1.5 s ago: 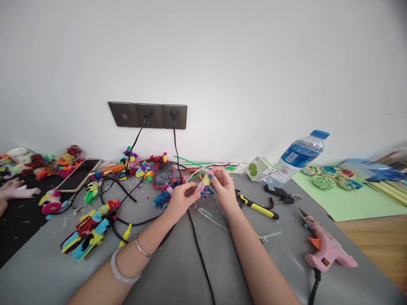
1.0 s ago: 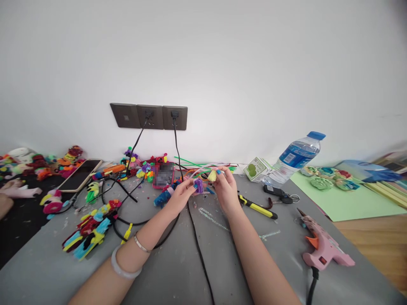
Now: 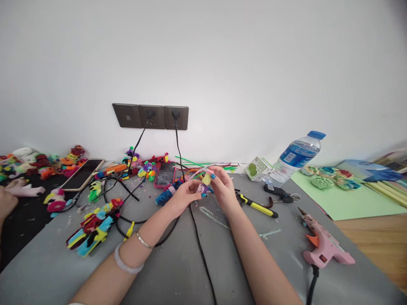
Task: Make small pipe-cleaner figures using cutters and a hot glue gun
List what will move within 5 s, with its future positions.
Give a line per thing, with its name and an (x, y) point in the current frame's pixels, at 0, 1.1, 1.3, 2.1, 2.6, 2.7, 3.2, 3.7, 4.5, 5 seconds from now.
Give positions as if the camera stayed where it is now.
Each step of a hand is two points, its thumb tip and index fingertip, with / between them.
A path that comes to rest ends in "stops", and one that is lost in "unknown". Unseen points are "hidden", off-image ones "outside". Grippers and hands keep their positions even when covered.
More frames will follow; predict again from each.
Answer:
pink hot glue gun: (324, 241) (324, 241) (330, 245) (366, 251) (351, 251) (325, 237) (262, 223) (257, 219) (239, 220) (238, 219)
yellow pipe-cleaner piece: (207, 179) (218, 204) (218, 204) (218, 204) (218, 204) (218, 204) (218, 204) (218, 204) hidden hidden
purple and pink pipe-cleaner piece: (202, 189) (199, 191) (202, 192) (206, 201) (208, 200) (208, 200) (207, 200) (205, 192) stops
left hand: (206, 195)/(204, 186) (203, 186)/(197, 186) (207, 195)/(203, 186) (210, 211)/(211, 201) (211, 212)/(211, 200) (211, 211)/(211, 200) (209, 207)/(212, 199) (202, 195)/(207, 189) (205, 198)/(209, 192) (205, 198)/(210, 193)
right hand: (211, 174)/(210, 170) (307, 245)/(299, 240) (317, 258)/(310, 253) (340, 265)/(354, 264) (319, 257)/(320, 251) (308, 253)/(305, 250) (258, 235)/(248, 250) (247, 233)/(236, 225) (228, 233)/(232, 243) (226, 233)/(230, 242)

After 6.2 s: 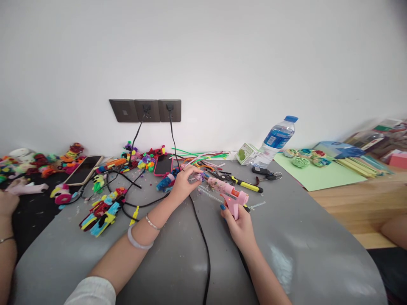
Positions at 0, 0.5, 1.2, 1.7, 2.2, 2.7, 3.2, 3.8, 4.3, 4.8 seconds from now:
right hand: (220, 207)/(223, 212) (219, 207)/(219, 209) (220, 207)/(221, 212) (221, 206)/(220, 202) (221, 207)/(220, 203) (220, 207)/(219, 203) (222, 206)/(221, 205) (220, 209)/(219, 210) (221, 209)/(222, 214) (220, 207)/(220, 204)

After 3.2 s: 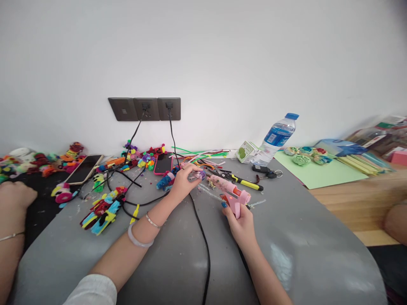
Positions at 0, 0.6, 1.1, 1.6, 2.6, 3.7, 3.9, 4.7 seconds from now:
pink hot glue gun: (231, 191) (228, 194) (228, 194) (230, 193) (312, 210) (297, 204) stops
yellow pipe-cleaner piece: hidden hidden hidden hidden (212, 182) (212, 182) (213, 182) (212, 160)
left hand: (199, 177)/(202, 172) (199, 178)/(202, 172) (199, 177)/(201, 172) (198, 177)/(201, 171) (199, 176)/(200, 169) (199, 176)/(199, 168) (198, 176)/(193, 163) (203, 175)/(193, 169)
right hand: (222, 205)/(221, 203) (220, 207)/(218, 208) (221, 207)/(222, 212) (220, 205)/(220, 202) (312, 209)/(302, 208) (235, 173)/(232, 174) (209, 179)/(210, 175) (215, 160)/(212, 155)

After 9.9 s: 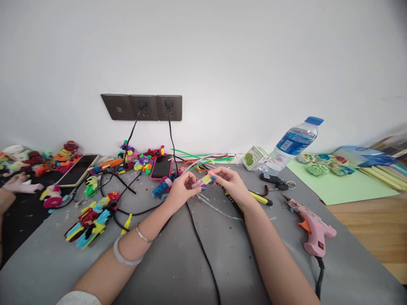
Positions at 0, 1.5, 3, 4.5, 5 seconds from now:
left hand: (204, 189)/(194, 185) (203, 188)/(194, 185) (200, 183)/(196, 176) (197, 182)/(197, 174) (179, 166)/(181, 167)

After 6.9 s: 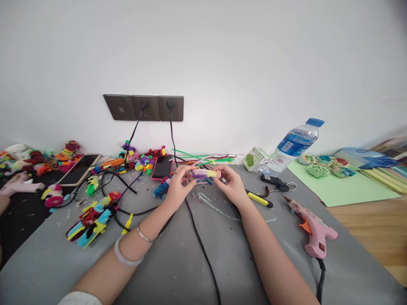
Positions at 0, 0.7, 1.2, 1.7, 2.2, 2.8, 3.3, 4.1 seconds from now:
left hand: (197, 180)/(197, 170) (196, 181)/(201, 174) (195, 182)/(197, 174) (195, 181)/(198, 177) (194, 180)/(198, 176) (196, 180)/(199, 178) stops

